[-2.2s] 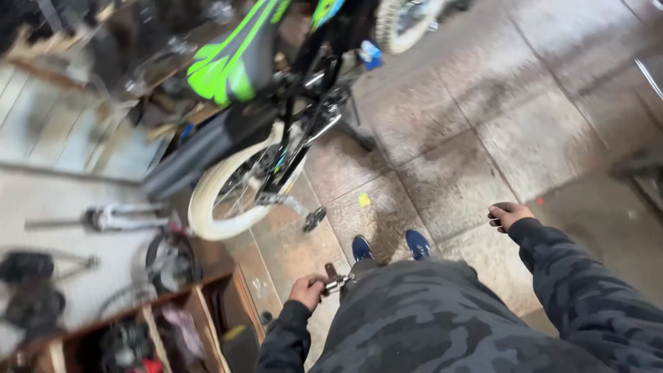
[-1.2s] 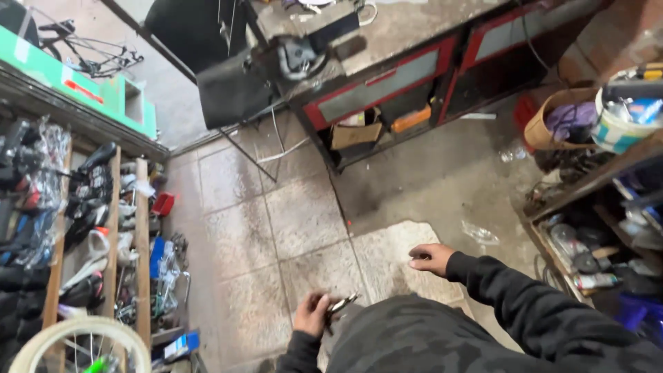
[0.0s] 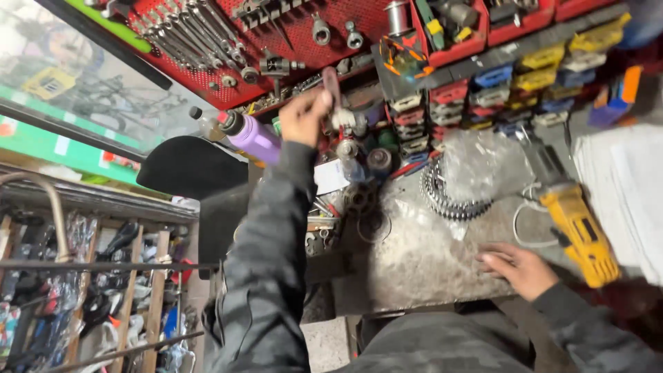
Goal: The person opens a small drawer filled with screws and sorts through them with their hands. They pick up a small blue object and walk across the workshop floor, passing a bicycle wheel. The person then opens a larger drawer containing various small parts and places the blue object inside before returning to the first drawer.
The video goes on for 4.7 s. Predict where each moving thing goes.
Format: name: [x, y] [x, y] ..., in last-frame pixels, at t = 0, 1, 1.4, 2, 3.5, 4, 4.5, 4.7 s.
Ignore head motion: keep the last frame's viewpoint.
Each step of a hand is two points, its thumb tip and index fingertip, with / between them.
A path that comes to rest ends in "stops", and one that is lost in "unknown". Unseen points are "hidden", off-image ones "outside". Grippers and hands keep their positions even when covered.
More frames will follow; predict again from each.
chain breaker tool with brown handle: [337, 100] [328, 40] [328, 40] [328, 40] hidden hidden hidden hidden
small grey drawer of metal parts: hidden [488, 108] [500, 107] [498, 115] [504, 104] stops
small blue plastic packet: hidden hidden [515, 94] [515, 94] hidden [476, 113] [453, 133] [456, 132]
left hand: [328, 99]/[320, 91] [364, 169]/[359, 167] [421, 196]/[415, 195] [465, 131]/[455, 132] [504, 122]/[495, 128] [464, 123]/[464, 123] [449, 144]/[440, 132] [456, 147]/[447, 132]
right hand: [491, 260]/[482, 248] [483, 113]/[481, 111] [503, 130]/[506, 134] [506, 147]/[506, 159] [530, 144]/[530, 120] [534, 126]/[527, 111] [499, 106]/[503, 99] [503, 103]/[502, 98]

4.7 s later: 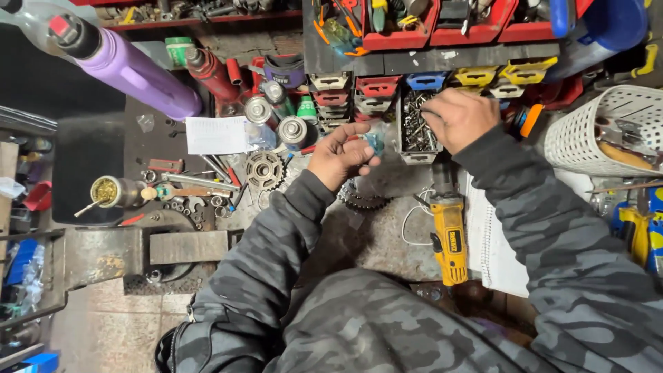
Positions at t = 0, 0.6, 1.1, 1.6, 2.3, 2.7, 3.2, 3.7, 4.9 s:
small grey drawer of metal parts: [416, 128] [416, 128] [416, 128] [416, 128] [416, 128] [416, 128] [415, 125] [309, 240] [306, 228]
small blue plastic packet: [372, 141] [393, 139] [356, 163] [344, 192] [411, 110] [357, 163] [301, 220] stops
left hand: [371, 150]/[366, 128] [393, 154]/[386, 138] [351, 168]/[351, 163] [338, 195]/[339, 190] [409, 120]/[410, 97] [421, 136]/[415, 115] [403, 145]/[389, 134] [307, 259]/[300, 248] [308, 248]/[311, 249]
right hand: [427, 114]/[428, 108] [406, 148]/[409, 139] [440, 132]/[439, 116] [431, 119]/[432, 114] [464, 111]/[472, 101] [457, 126]/[452, 126] [424, 147]/[426, 151] [314, 255]/[328, 247] [348, 257]/[335, 252]

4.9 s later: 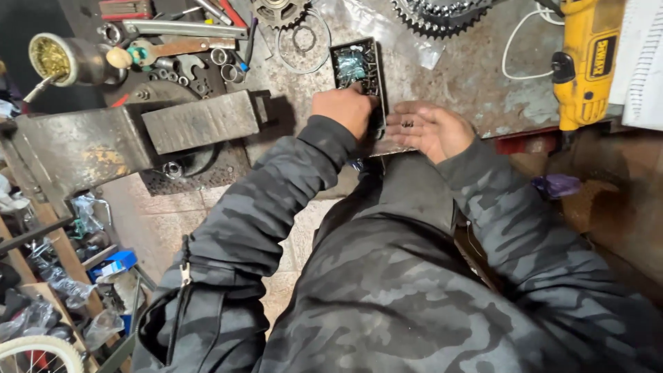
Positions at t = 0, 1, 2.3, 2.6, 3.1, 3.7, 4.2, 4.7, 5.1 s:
small metal chain link: [407, 123] [411, 124] [414, 71] [415, 66] [335, 87] [210, 121] [214, 116] [221, 117] [224, 115]
left hand: [361, 108]/[363, 110] [361, 105]/[363, 110] [361, 83]/[366, 70] [365, 90]/[360, 83] [355, 85]/[345, 85] [222, 129]/[162, 98] [214, 128]/[140, 105] [235, 130]/[169, 116] [231, 129]/[169, 122]
right hand: [423, 110]/[400, 108] [430, 113]/[402, 108] [420, 79]/[396, 65] [418, 73]/[401, 63] [386, 60]/[374, 58] [219, 114]/[195, 96] [234, 119]/[210, 102] [243, 116]/[221, 104] [241, 114]/[225, 102]

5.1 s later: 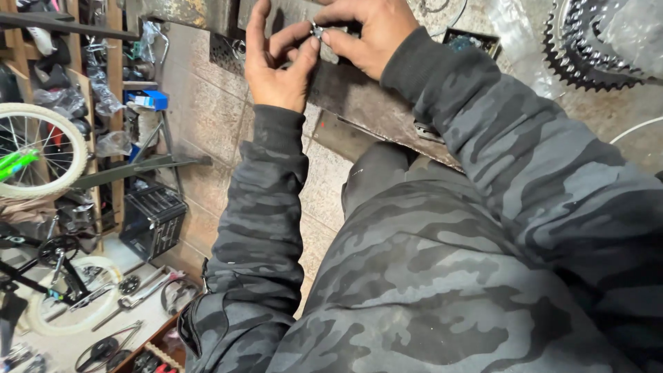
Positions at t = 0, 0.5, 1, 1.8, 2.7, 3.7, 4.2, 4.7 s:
small grey drawer of metal parts: [466, 54] [466, 54] [466, 54] [466, 54] [466, 54] [466, 54] [466, 54] [458, 79]
small blue plastic packet: [462, 45] [462, 45] [462, 45] [462, 45] [462, 45] [453, 47] [459, 42] [505, 77]
left hand: [313, 48]/[264, 5] [309, 46]/[258, 9] [288, 42]/[245, 6] [302, 54]/[271, 27] [442, 81]/[446, 81] [440, 76]/[441, 64] [335, 22]/[332, 12] [437, 81]/[424, 62]
right hand: [331, 39]/[324, 19] [350, 52]/[333, 9] [461, 62]/[460, 12] [525, 58]/[535, 38] [467, 89]/[476, 64] [458, 71]/[463, 37] [475, 48]/[477, 38] [507, 84]/[511, 83]

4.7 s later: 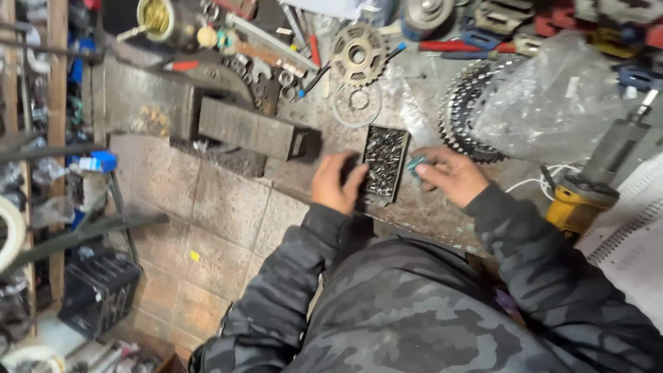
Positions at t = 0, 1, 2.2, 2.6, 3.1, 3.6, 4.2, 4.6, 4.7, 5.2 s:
small grey drawer of metal parts: [383, 164] [642, 63] hidden hidden hidden hidden hidden hidden hidden hidden
small blue plastic packet: [416, 164] [646, 126] hidden [97, 277] outside outside outside outside outside outside
left hand: [367, 169]/[355, 154] [607, 68]/[585, 62] [178, 270]/[179, 256] [72, 286]/[78, 276] outside outside outside outside outside outside
right hand: [419, 168]/[422, 166] [648, 135]/outside [339, 124]/[357, 102] [91, 279]/[93, 269] outside outside outside outside outside outside

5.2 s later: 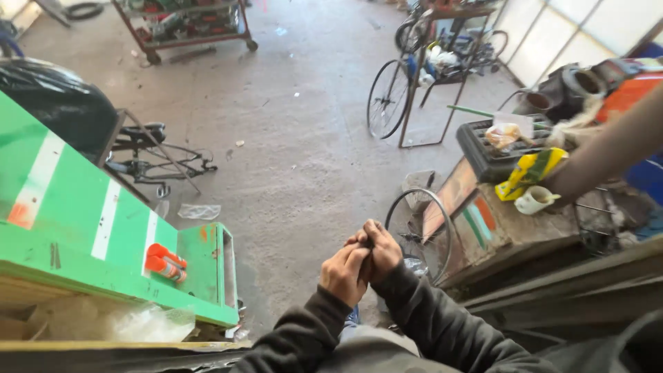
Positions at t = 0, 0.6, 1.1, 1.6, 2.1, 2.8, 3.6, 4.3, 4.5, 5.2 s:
small blue plastic packet: [367, 246] [370, 155] [348, 139] [354, 139] [373, 146] [385, 147] [389, 143] [388, 147] [388, 149] [387, 155]
left hand: [369, 259]/[368, 250] [374, 156]/[371, 148] [346, 144]/[349, 136] [347, 141]/[350, 132] [370, 149]/[374, 144] [380, 151]/[383, 147] [389, 146]/[385, 141] [388, 143]/[387, 141] [386, 143]/[385, 137] [385, 148]/[389, 138]
right hand: [371, 223]/[369, 228] [382, 146]/[376, 148] [362, 135]/[361, 131] [365, 140]/[363, 131] [372, 154]/[376, 145] [386, 149]/[385, 145] [392, 148]/[392, 143] [392, 148]/[391, 146] [397, 148]/[396, 148] [390, 158]/[395, 158]

